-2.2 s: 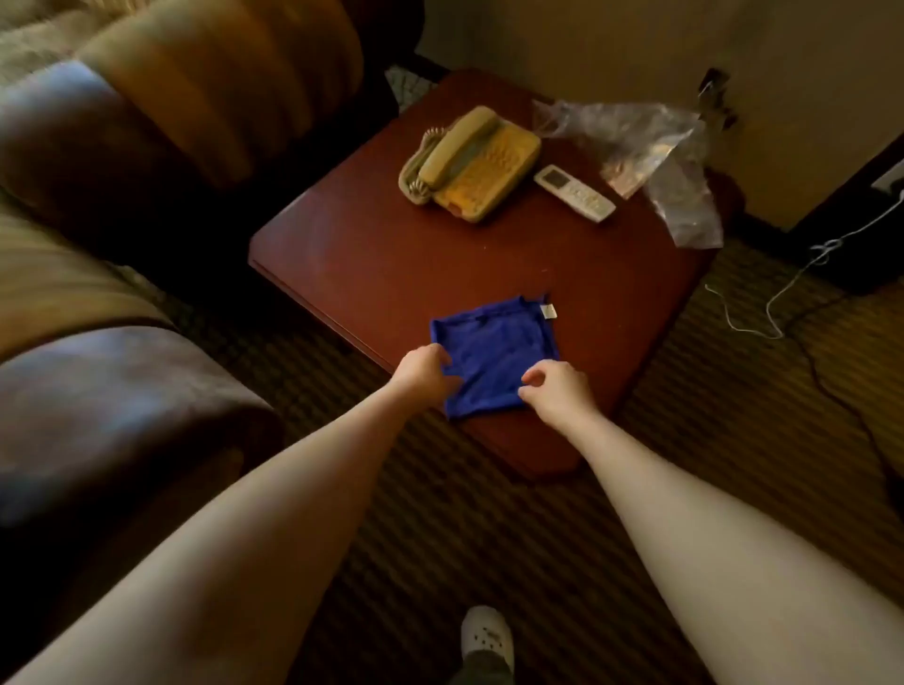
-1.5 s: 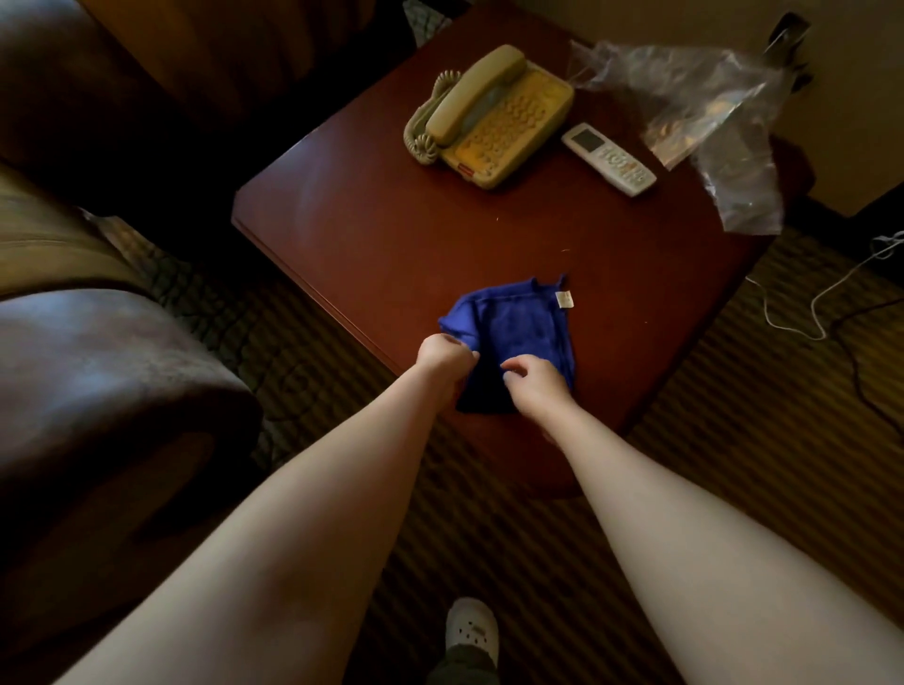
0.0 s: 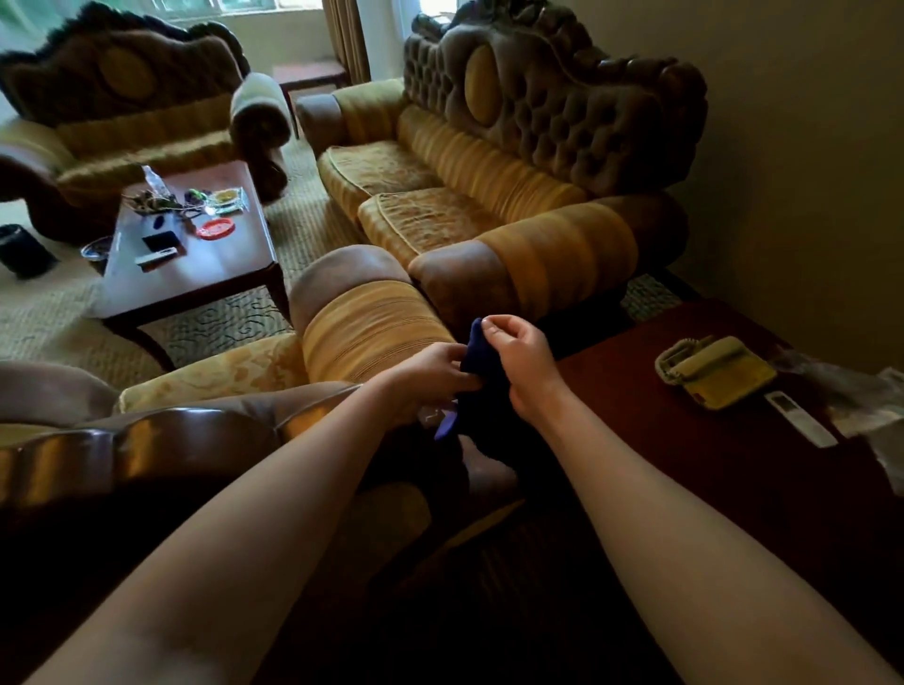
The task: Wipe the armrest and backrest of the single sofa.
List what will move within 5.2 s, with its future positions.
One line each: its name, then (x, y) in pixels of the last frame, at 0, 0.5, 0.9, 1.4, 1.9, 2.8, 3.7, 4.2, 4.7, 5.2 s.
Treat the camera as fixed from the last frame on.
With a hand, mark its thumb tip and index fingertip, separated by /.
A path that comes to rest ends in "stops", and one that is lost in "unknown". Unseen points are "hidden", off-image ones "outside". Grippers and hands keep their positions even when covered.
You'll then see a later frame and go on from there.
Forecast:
blue cloth: (487, 403) (509, 384) (508, 436) (448, 425) (452, 426) (457, 419) (405, 403) (411, 409) (442, 417) (478, 457)
left hand: (480, 385)/(487, 366) (496, 359)/(507, 342) (481, 391)/(451, 377) (414, 354)/(400, 369) (436, 342)/(427, 357) (432, 343)/(427, 353) (400, 379)/(400, 389) (398, 388)/(398, 397) (411, 381)/(412, 393) (419, 381)/(395, 397)
right hand: (483, 325)/(474, 324) (505, 344)/(495, 356) (505, 406)/(498, 401) (442, 427)/(433, 423) (447, 426)/(438, 417) (449, 426)/(445, 420) (406, 414)/(417, 416) (413, 417)/(426, 420) (448, 434)/(438, 432) (460, 470)/(461, 458)

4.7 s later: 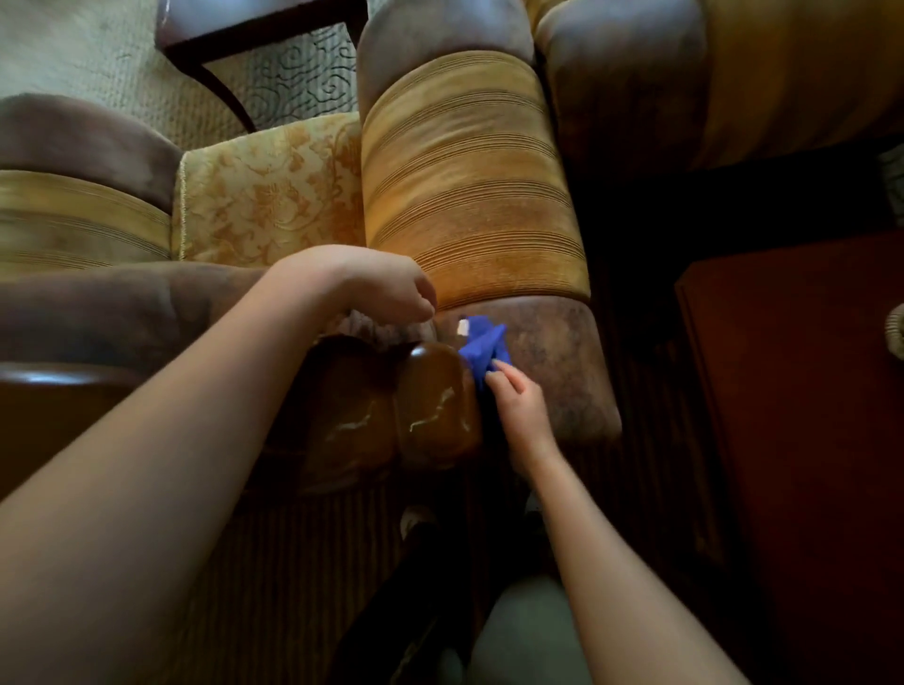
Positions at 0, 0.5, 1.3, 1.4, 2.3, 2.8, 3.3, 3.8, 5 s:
blue cloth: (483, 349) (507, 441) (454, 477) (469, 468) (486, 394) (430, 333) (427, 375) (410, 344) (430, 389)
left hand: (428, 311)/(434, 320) (432, 330)/(395, 334) (436, 331)/(395, 303) (436, 333)/(396, 305) (439, 333)/(392, 305) (400, 313)/(382, 316) (376, 285)/(338, 317) (377, 492)/(345, 304) (384, 480)/(342, 306)
right hand: (485, 375)/(474, 364) (475, 449)/(486, 427) (403, 473)/(449, 455) (405, 468)/(444, 441) (481, 397)/(460, 363) (429, 358)/(429, 319) (413, 407)/(408, 389) (380, 318)/(391, 352) (411, 422)/(386, 389)

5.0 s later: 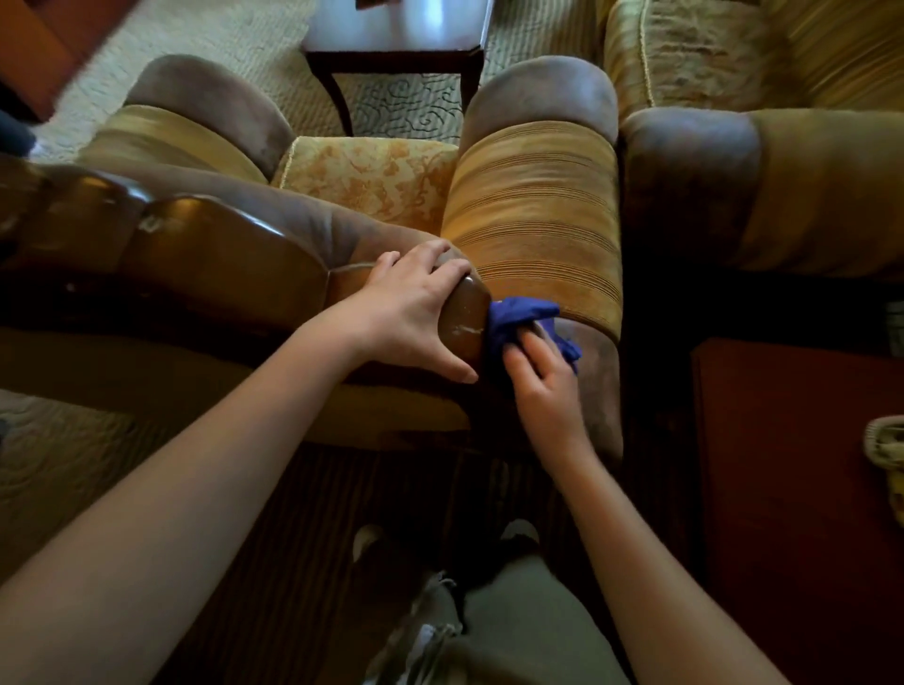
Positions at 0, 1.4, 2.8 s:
blue cloth: (523, 328) (367, 359) (430, 303)
left hand: (479, 377)/(471, 257) (328, 232)/(333, 284) (508, 50)/(534, 94)
right hand: (502, 347)/(489, 321) (359, 378)/(385, 349) (537, 212)/(524, 201)

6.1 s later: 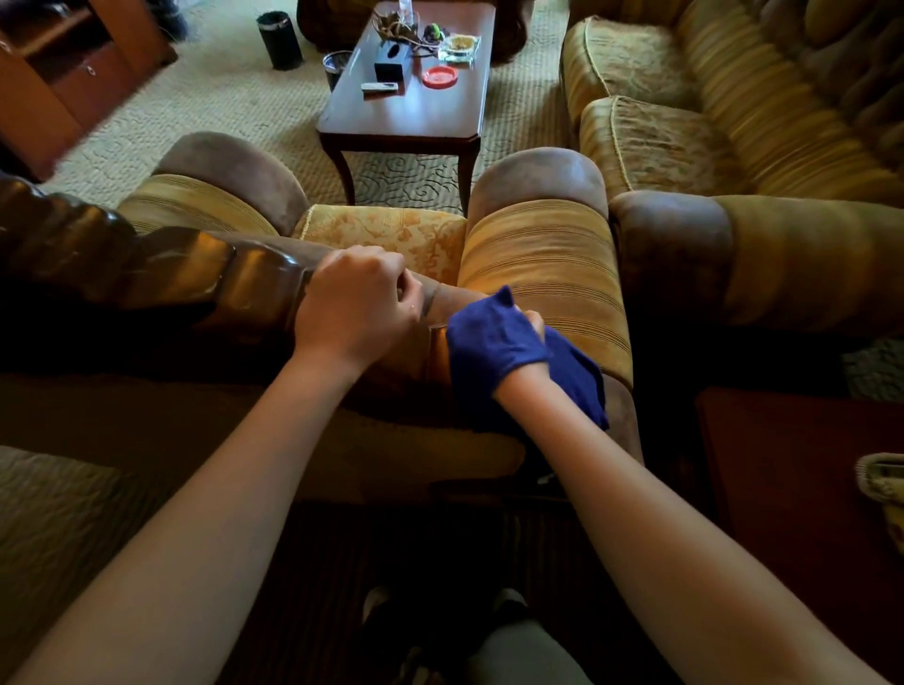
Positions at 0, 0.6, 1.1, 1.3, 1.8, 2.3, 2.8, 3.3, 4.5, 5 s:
blue cloth: hidden (603, 316) (585, 318) (570, 315) (645, 378) (461, 408) (518, 437) (531, 420) (477, 311) (519, 318)
left hand: (408, 271)/(392, 285) (539, 339)/(544, 312) (617, 193)/(617, 183) (643, 229)/(644, 225) (466, 319)/(438, 273) (429, 353)/(408, 306) (437, 348)/(409, 304) (437, 342)/(407, 299) (405, 323)/(398, 312) (397, 313)/(408, 264)

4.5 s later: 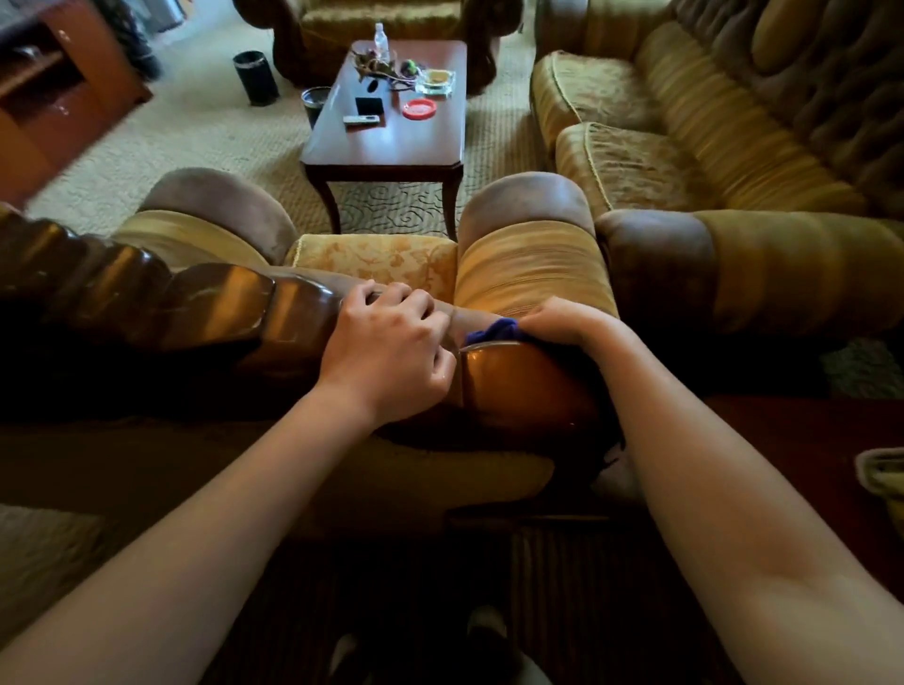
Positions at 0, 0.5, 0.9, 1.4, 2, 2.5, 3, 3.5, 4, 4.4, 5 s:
blue cloth: (497, 333) (548, 339) (532, 375) (463, 380) (434, 335) (398, 310) (397, 291) (459, 383) (356, 453) (424, 416) (264, 371)
left hand: (444, 349)/(430, 338) (438, 340)/(439, 290) (412, 303)/(425, 260) (326, 259)/(342, 245) (247, 262)/(269, 230) (253, 265)/(266, 236) (258, 267)/(271, 247) (252, 279)/(278, 253) (263, 298)/(297, 276) (216, 286)/(282, 274) (186, 260)/(236, 253)
right hand: (512, 330)/(519, 345) (453, 310)/(430, 321) (467, 387)/(455, 362) (381, 409)/(382, 361) (404, 288)/(384, 298) (342, 276)/(338, 302) (395, 273)/(376, 280) (427, 408)/(439, 381) (317, 429)/(332, 419) (388, 415)/(419, 403) (191, 349)/(224, 316)

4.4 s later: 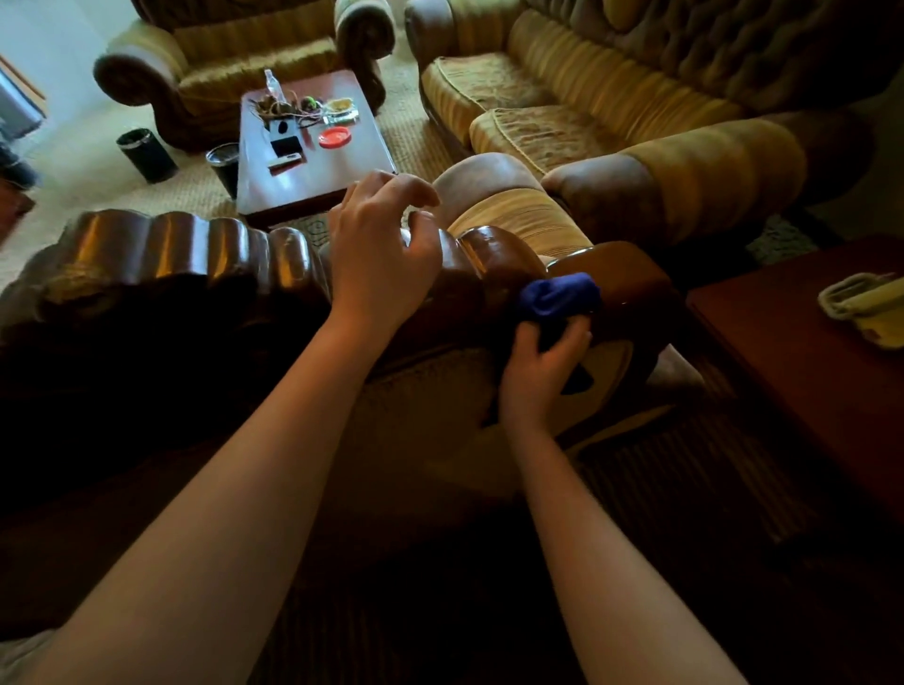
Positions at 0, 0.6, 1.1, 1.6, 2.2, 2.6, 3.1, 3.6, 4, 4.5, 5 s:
blue cloth: (557, 311) (457, 284) (460, 245) (450, 256) (448, 257) (426, 254) (443, 257) (436, 251) (442, 260) (449, 284) (477, 250)
left hand: (424, 208)/(442, 203) (386, 198)/(411, 189) (214, 179)/(228, 172) (185, 187)/(213, 179) (249, 196)/(244, 174) (259, 195)/(256, 225) (265, 201)/(266, 225) (273, 206)/(264, 223) (260, 202)/(261, 217) (264, 210)/(249, 230) (271, 213)/(270, 243)
right hand: (526, 321)/(545, 305) (399, 280)/(401, 256) (352, 264)/(335, 254) (320, 246)/(313, 250) (317, 237)/(310, 241) (325, 266)/(317, 246) (339, 236)/(326, 222) (339, 266)/(331, 241) (338, 232)/(323, 221) (312, 250)/(302, 267) (393, 228)/(367, 241)

